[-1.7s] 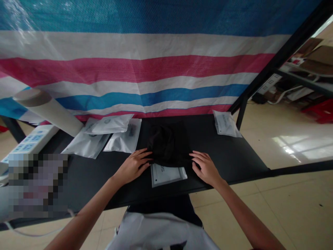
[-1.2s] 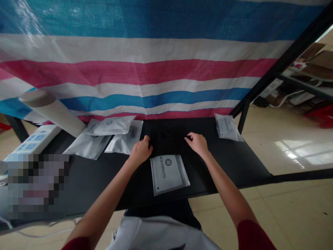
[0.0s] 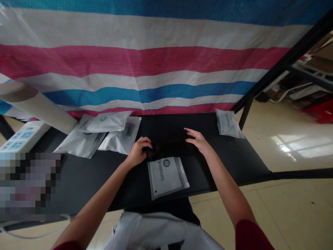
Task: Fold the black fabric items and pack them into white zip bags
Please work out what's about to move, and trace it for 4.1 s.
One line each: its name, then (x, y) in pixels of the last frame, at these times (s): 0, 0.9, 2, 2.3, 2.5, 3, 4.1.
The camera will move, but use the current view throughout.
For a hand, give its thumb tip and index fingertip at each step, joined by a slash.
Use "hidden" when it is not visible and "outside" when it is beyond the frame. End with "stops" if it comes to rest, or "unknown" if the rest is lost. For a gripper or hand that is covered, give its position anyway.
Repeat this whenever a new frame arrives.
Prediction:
black fabric item: (169, 147) (168, 151) (165, 153) (165, 151) (165, 146) (162, 144) (178, 131)
white zip bag: (168, 174) (168, 174) (168, 174) (168, 174) (168, 174) (168, 174) (145, 153)
left hand: (146, 151)/(152, 152) (144, 157)/(152, 158) (159, 176)/(165, 168) (165, 165)/(163, 152) (163, 157)/(160, 146) (158, 154)/(152, 143) (155, 162)/(150, 149)
right hand: (186, 140)/(183, 128) (187, 138)/(182, 141) (166, 183)/(163, 165) (167, 165)/(170, 161) (168, 157)/(170, 148) (162, 159)/(161, 151) (177, 131)/(180, 125)

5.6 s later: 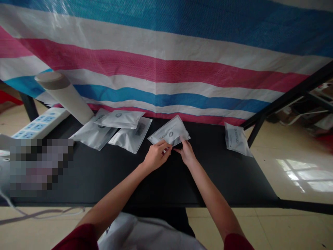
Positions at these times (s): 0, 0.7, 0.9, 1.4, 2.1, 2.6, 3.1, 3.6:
white zip bag: (170, 133) (162, 138) (161, 139) (162, 138) (161, 137) (162, 136) (167, 143) (177, 152)
left hand: (171, 149)/(172, 149) (172, 151)/(174, 151) (172, 151)/(174, 149) (173, 155)/(175, 152) (172, 152)/(174, 152) (171, 152)/(172, 153) (178, 162)/(182, 163) (190, 181)/(191, 181)
right hand: (180, 136)/(177, 136) (174, 140)/(172, 141) (171, 146)/(167, 146) (178, 146)/(177, 144) (176, 148)/(172, 141) (172, 150)/(174, 147) (178, 144)/(185, 142) (191, 136)/(194, 136)

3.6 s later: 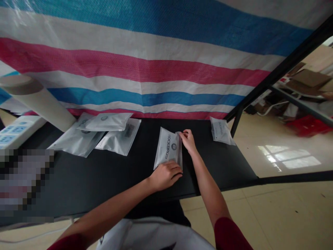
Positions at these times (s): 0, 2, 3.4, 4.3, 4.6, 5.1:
white zip bag: (169, 149) (205, 131) stops
white zip bag: (107, 122) (152, 169) (153, 151) (158, 156) (157, 157) (157, 161)
black fabric item: hidden hidden hidden (177, 142) (182, 140) (165, 141)
left hand: (182, 175)/(183, 174) (162, 155)/(159, 158) (157, 128)/(156, 124) (166, 153)/(162, 139) (165, 151)/(163, 140) (153, 145)/(146, 132)

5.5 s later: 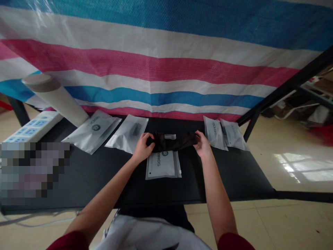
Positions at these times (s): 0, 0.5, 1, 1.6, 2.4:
black fabric item: (174, 142) (172, 141) (172, 148) (166, 148) (161, 143)
left hand: (152, 143)/(154, 140) (156, 145)/(157, 139) (155, 141)/(156, 138) (150, 137)/(150, 138) (149, 141)/(147, 134)
right hand: (196, 130)/(195, 133) (185, 142)/(185, 139) (203, 129)/(194, 135) (178, 141)/(175, 139) (175, 144)/(174, 139)

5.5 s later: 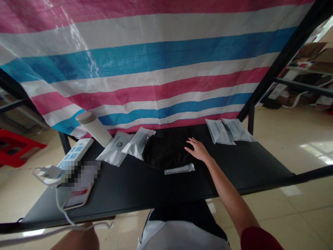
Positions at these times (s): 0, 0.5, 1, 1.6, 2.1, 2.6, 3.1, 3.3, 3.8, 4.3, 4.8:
black fabric item: hidden (167, 150) (168, 150) (174, 146) (179, 147) (179, 147) (178, 141) (177, 142) (179, 148) (177, 148) (180, 145)

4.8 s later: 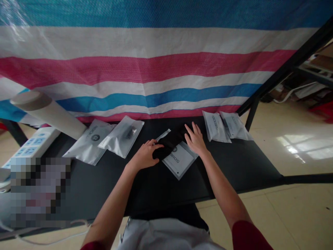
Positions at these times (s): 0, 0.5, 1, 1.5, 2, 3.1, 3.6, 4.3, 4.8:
white zip bag: (177, 157) (177, 157) (177, 157) (177, 157) (176, 176) (157, 154) (154, 137) (162, 132) (161, 137)
black fabric item: (172, 141) (166, 138) (168, 138) (170, 140) (172, 141) (183, 144) (181, 145) (173, 148) (176, 143)
left hand: (156, 158)/(164, 147) (167, 155)/(166, 153) (169, 146)/(167, 146) (166, 142)/(161, 133) (172, 151)/(169, 153) (176, 168)/(171, 166) (157, 151)/(160, 148) (159, 150)/(170, 139) (164, 152)/(172, 141)
right hand: (186, 135)/(184, 126) (168, 162)/(164, 148) (172, 148)/(172, 139) (168, 157)/(168, 143) (173, 140)/(175, 142) (184, 147)/(184, 142) (183, 149)/(180, 140) (175, 152)/(170, 142) (174, 142)/(173, 137)

